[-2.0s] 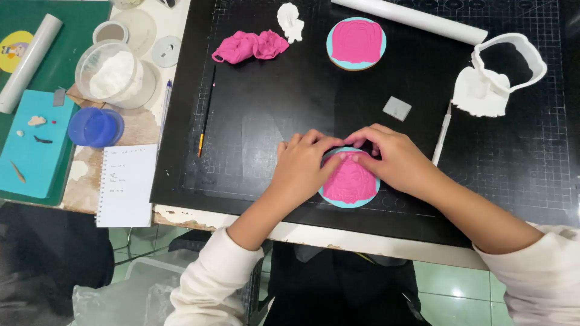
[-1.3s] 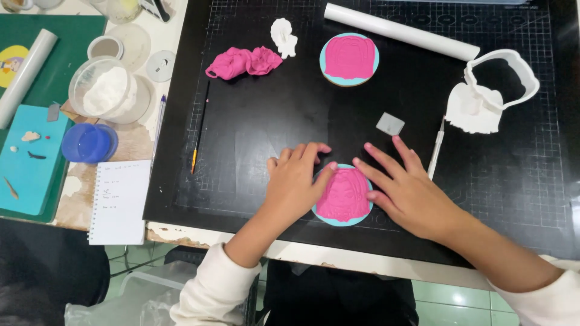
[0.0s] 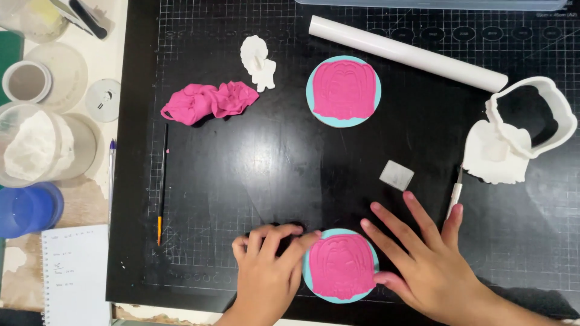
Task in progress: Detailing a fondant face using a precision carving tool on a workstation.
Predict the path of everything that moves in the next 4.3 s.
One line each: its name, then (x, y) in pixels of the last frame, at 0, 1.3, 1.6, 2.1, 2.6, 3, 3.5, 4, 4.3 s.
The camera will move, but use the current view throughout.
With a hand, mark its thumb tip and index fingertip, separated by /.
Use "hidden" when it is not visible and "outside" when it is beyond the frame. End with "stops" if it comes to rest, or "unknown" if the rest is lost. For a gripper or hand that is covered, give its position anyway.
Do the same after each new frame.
left hand: (299, 246)/(317, 235) (283, 248)/(312, 246) (283, 248)/(311, 247) (288, 248)/(313, 246) (288, 249)/(318, 247) (291, 245)/(306, 240) (285, 256)/(306, 247) (282, 260)/(304, 243) (305, 295)/(300, 262)
right hand: (370, 278)/(366, 223) (371, 285)/(366, 225) (372, 281)/(369, 226) (372, 281)/(370, 226) (372, 280)/(370, 226) (384, 260)/(370, 230) (397, 263)/(372, 220) (394, 263)/(372, 217) (394, 258)/(370, 214)

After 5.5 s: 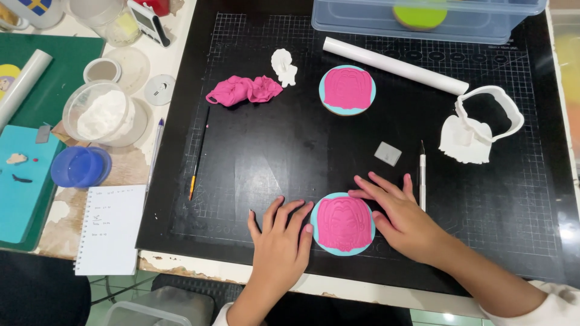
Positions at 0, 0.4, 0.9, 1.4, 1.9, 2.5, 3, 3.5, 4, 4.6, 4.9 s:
round blue cookie with pink fondant face: (343, 224) (343, 224) (343, 226) (340, 228) (330, 228) (319, 230) (319, 220) (317, 218) (317, 218) (318, 225) (318, 225)
silver precision craft knife: (422, 178) (422, 178) (419, 186) (431, 192) (439, 206) (400, 243) (398, 264) (399, 264) (390, 245) stops
left hand: (308, 226)/(310, 206) (310, 219)/(322, 201) (341, 238)/(316, 189) (357, 264)/(348, 222) (343, 283)/(313, 222) (330, 272)/(312, 219) (338, 250)/(326, 215) (279, 221)/(278, 227) (285, 225)/(267, 223) (314, 271)/(285, 245) (313, 265)/(289, 239)
right hand: (375, 212)/(356, 181) (380, 208)/(358, 172) (412, 187)/(421, 164) (435, 199)/(420, 200) (425, 207)/(406, 205) (374, 233)/(378, 229) (372, 252)/(376, 253) (369, 252)/(370, 253) (363, 228)/(362, 223) stops

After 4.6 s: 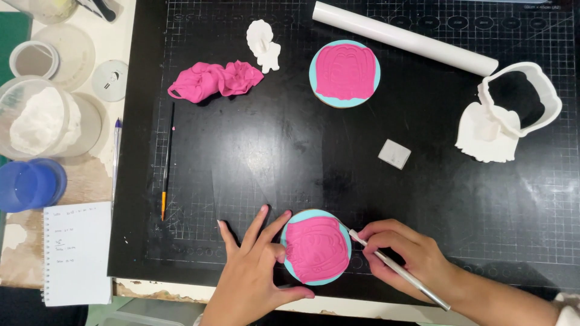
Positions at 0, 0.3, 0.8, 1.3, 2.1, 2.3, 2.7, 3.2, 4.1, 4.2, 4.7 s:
round blue cookie with pink fondant face: (315, 247) (315, 248) (315, 248) (315, 247) (325, 255) (325, 255) (325, 255) (325, 255) (325, 255) (325, 255) (331, 262)
silver precision craft knife: (395, 267) (394, 267) (388, 273) (389, 277) outside outside outside (417, 320) (390, 270) (390, 273) (376, 272)
left hand: (313, 299)/(278, 272) (311, 291)/(283, 265) (311, 289)/(285, 267) (313, 287)/(285, 271) outside outside outside (243, 315)/outside (281, 312)/(289, 299) (282, 308)/(288, 291) (281, 303)/(286, 300)
right hand: (368, 255)/(367, 253) (368, 255)/(366, 253) (366, 262)/(365, 258) (365, 263)/(366, 260) outside outside outside (399, 311)/(386, 295) (365, 277)/(369, 242) (363, 285)/(372, 245) (350, 300)/(357, 269)

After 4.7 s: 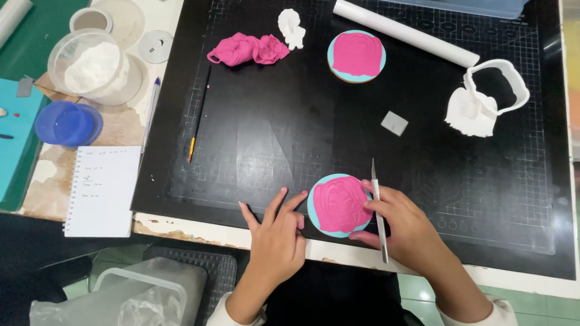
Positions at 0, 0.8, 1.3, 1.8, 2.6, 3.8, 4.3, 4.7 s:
silver precision craft knife: (379, 213) (374, 209) (367, 256) (358, 241) (382, 231) (360, 250) stops
left hand: (294, 236)/(299, 231) (293, 235)/(297, 232) (292, 232)/(297, 233) (294, 234)/(296, 233) (338, 241)/(314, 224) (301, 232)/(284, 198) stops
right hand: (354, 240)/(363, 209) (349, 234)/(360, 204) (347, 269)/(360, 253) (339, 257)/(341, 229) (362, 238)/(368, 223) (345, 266)/(351, 246) (349, 261)/(354, 244) (345, 262)/(350, 242)

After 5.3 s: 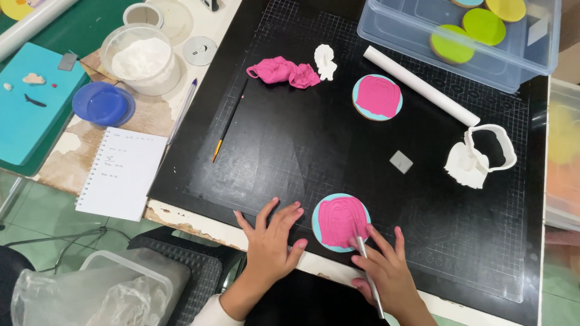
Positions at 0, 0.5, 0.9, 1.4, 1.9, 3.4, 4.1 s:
round blue cookie with pink fondant face: (341, 223) (343, 221) (343, 221) (352, 226) (348, 230) (347, 221) (348, 221)
silver precision craft knife: (368, 270) (421, 276) (445, 259) (428, 211) (399, 180) (378, 217) (376, 217)
left hand: (306, 240)/(301, 213) (305, 229)/(301, 231) (322, 245)/(304, 223) (358, 260)/(351, 209) (353, 273)/(339, 213) (353, 256)/(344, 213) (354, 256)/(344, 210)
right hand: (350, 278)/(354, 262) (413, 270)/(419, 263) (441, 255)/(425, 240) (417, 213)/(416, 206) (379, 184)/(385, 178) (364, 215)/(362, 213) (364, 219)/(359, 214)

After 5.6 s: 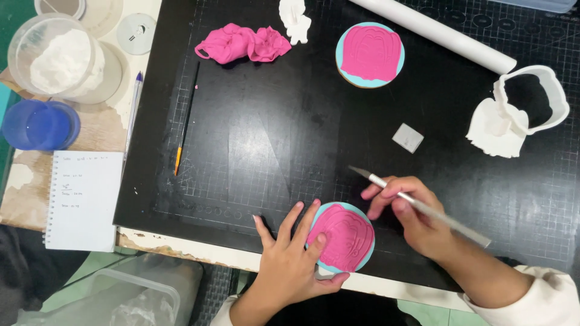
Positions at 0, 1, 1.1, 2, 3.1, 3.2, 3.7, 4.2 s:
silver precision craft knife: (420, 206) (398, 221) (398, 221) (404, 223) (427, 206) (428, 206) (433, 205) (406, 199)
left hand: (351, 273)/(327, 234) (333, 262)/(301, 213) (332, 263)/(300, 213) (331, 264)/(300, 214) (349, 257)/(342, 211) (349, 258)/(342, 210) (349, 261)/(340, 214) (347, 259)/(337, 211)
right hand: (399, 203)/(383, 198) (360, 221)/(375, 216) (361, 220)/(376, 215) (361, 219)/(375, 217) (385, 205)/(397, 196) (385, 205)/(398, 196) (388, 202)/(401, 193) (369, 205)/(380, 202)

